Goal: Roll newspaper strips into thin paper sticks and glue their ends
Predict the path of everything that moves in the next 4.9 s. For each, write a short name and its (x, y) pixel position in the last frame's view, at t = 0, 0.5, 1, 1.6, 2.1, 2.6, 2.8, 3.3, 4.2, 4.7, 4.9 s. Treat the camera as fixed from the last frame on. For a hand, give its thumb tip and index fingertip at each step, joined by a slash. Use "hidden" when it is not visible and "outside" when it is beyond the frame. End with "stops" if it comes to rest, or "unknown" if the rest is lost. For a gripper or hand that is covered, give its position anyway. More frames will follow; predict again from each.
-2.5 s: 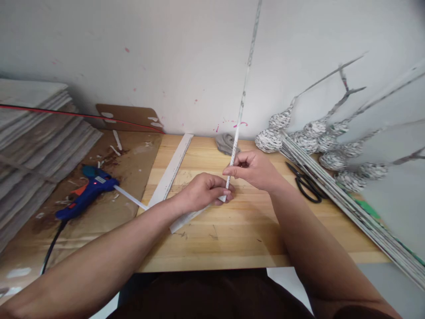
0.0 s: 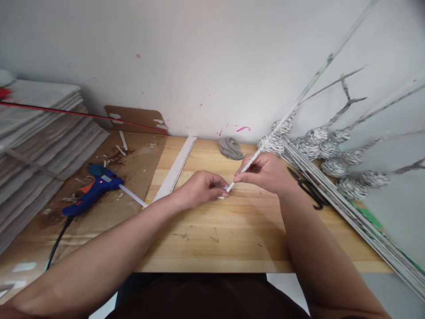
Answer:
rolled newspaper stick: (291, 112) (305, 136) (348, 159) (328, 162) (288, 176) (244, 171) (249, 185) (254, 215) (249, 223) (240, 223) (242, 223)
left hand: (230, 195)/(230, 194) (216, 170)/(214, 167) (215, 168)/(213, 164) (193, 150)/(202, 150) (208, 152)/(209, 154) (196, 145)/(196, 147) (196, 144)/(196, 147) (197, 144)/(197, 147) (201, 148)/(200, 152) (204, 151)/(203, 156) (204, 150)/(202, 156)
right hand: (234, 179)/(238, 176) (234, 158)/(239, 163) (218, 168)/(224, 166) (226, 149)/(231, 152) (211, 153)/(216, 155) (233, 184)/(234, 168) (241, 183)/(239, 179) (235, 188)/(231, 198) (221, 183)/(216, 193) (205, 172)/(203, 179) (205, 170)/(203, 179)

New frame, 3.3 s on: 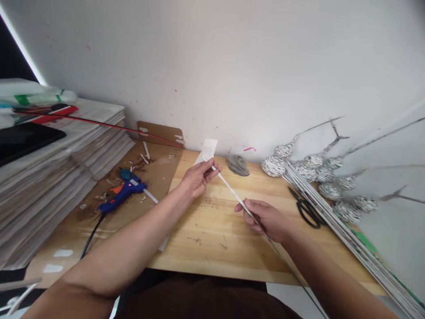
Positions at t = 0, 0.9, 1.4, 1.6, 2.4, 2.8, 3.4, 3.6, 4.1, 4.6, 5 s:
rolled newspaper stick: (260, 225) (256, 232) (248, 231) (250, 231) (249, 235) (247, 236) (253, 237) (249, 235) (244, 234) stops
right hand: (245, 200)/(240, 209) (234, 195)/(227, 203) (220, 184)/(217, 190) (220, 182)/(216, 190) (227, 199)/(227, 210) (228, 200)/(224, 211) (227, 195)/(223, 202) (228, 194)/(225, 207) (222, 191)/(218, 197) (224, 189)/(221, 198) (223, 188)/(223, 197)

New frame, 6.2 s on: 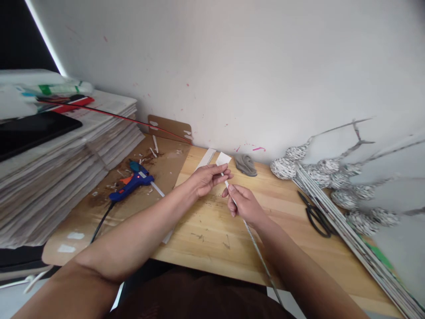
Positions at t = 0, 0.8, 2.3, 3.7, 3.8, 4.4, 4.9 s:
rolled newspaper stick: (251, 236) (253, 237) (257, 237) (238, 256) (232, 256) (176, 270) (147, 275)
left hand: (226, 166)/(227, 167) (227, 168)/(228, 168) (228, 170)/(230, 169) (206, 188)/(211, 186) (196, 194)/(200, 189) (114, 224)/(111, 227) (79, 241)/(73, 241)
right hand: (229, 185)/(225, 196) (231, 184)/(227, 194) (234, 184)/(231, 194) (212, 204)/(209, 218) (203, 211)/(202, 225) (151, 201)/(148, 213) (122, 180)/(125, 195)

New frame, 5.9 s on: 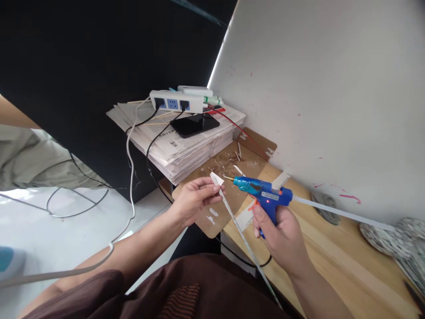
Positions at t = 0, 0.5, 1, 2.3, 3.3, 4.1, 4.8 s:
rolled newspaper stick: (244, 239) (250, 240) (250, 239) (246, 237) (247, 245) (259, 253) (288, 262)
blue hot glue gun: (266, 195) (267, 202) (265, 205) (262, 208) (235, 167) (231, 168) (232, 171)
left hand: (220, 187)/(220, 183) (227, 189)/(227, 185) (228, 188)/(226, 184) (225, 188)/(223, 183) (216, 193)/(213, 191) (226, 194)/(221, 192) (252, 202)/(246, 200)
right hand: (254, 206)/(252, 207) (254, 218)/(252, 212) (256, 220)/(254, 216) (253, 219)/(257, 211) (239, 160)/(228, 171) (227, 173)/(229, 172) (259, 218)/(255, 229)

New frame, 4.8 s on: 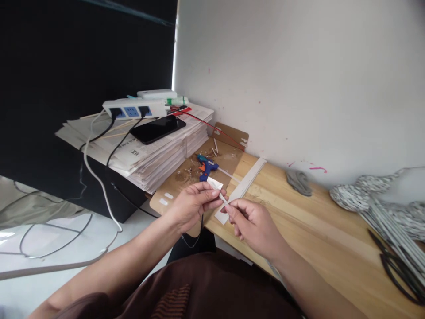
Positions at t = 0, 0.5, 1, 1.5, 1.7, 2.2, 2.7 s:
rolled newspaper stick: (256, 241) (267, 230) (285, 246) (285, 244) (290, 248) (276, 231) (274, 232)
left hand: (220, 193)/(215, 193) (246, 202)/(243, 200) (261, 212)/(256, 208) (263, 213)/(257, 209) (264, 216)/(257, 210) (264, 215)/(256, 209) (263, 218)/(256, 213)
right hand: (228, 206)/(228, 218) (255, 220)/(249, 223) (272, 226)/(260, 238) (273, 228)/(263, 238) (274, 227)/(264, 242) (272, 232)/(270, 239) (273, 232)/(277, 248)

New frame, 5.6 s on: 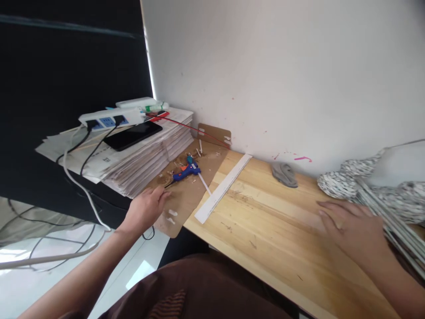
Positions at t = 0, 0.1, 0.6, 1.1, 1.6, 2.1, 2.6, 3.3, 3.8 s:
left hand: (168, 193)/(162, 198) (163, 192)/(158, 196) (159, 188)/(161, 187) (197, 200)/(191, 205) (233, 197)/(230, 202) (280, 173)/(283, 171) (280, 173)/(279, 177) (278, 179)/(276, 177) (235, 191)/(225, 186)
right hand: (316, 210)/(311, 206) (302, 210)/(298, 207) (216, 217)/(213, 203) (232, 211)/(231, 211) (239, 206)/(236, 207) (255, 194)/(255, 201) (256, 190)/(257, 197) (284, 183)/(285, 174) (286, 179)/(288, 186)

